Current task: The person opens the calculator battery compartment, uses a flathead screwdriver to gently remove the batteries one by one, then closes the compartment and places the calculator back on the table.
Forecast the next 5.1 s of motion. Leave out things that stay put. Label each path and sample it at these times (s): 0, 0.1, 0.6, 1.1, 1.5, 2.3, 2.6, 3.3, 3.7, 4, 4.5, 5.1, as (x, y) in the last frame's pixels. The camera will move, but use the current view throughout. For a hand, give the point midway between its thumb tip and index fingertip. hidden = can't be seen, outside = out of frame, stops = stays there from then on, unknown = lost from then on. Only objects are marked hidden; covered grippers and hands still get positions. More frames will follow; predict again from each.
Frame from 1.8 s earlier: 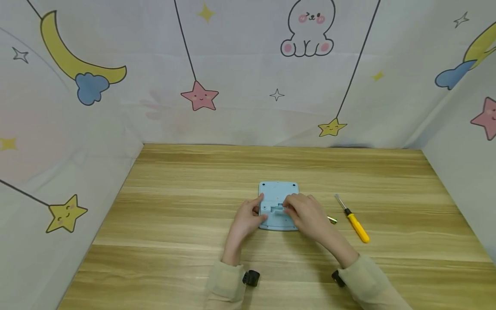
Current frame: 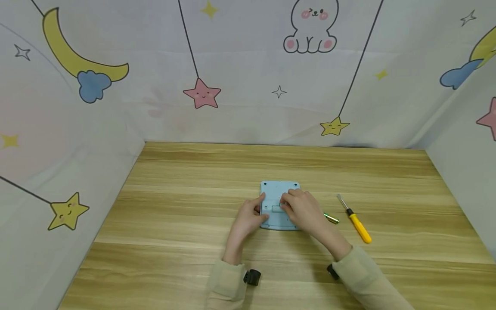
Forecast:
right hand: (276, 205) (276, 205) (276, 205) (276, 204) (276, 203) (276, 204) (276, 205) (278, 207) (281, 206) (288, 205) (296, 204) (295, 201)

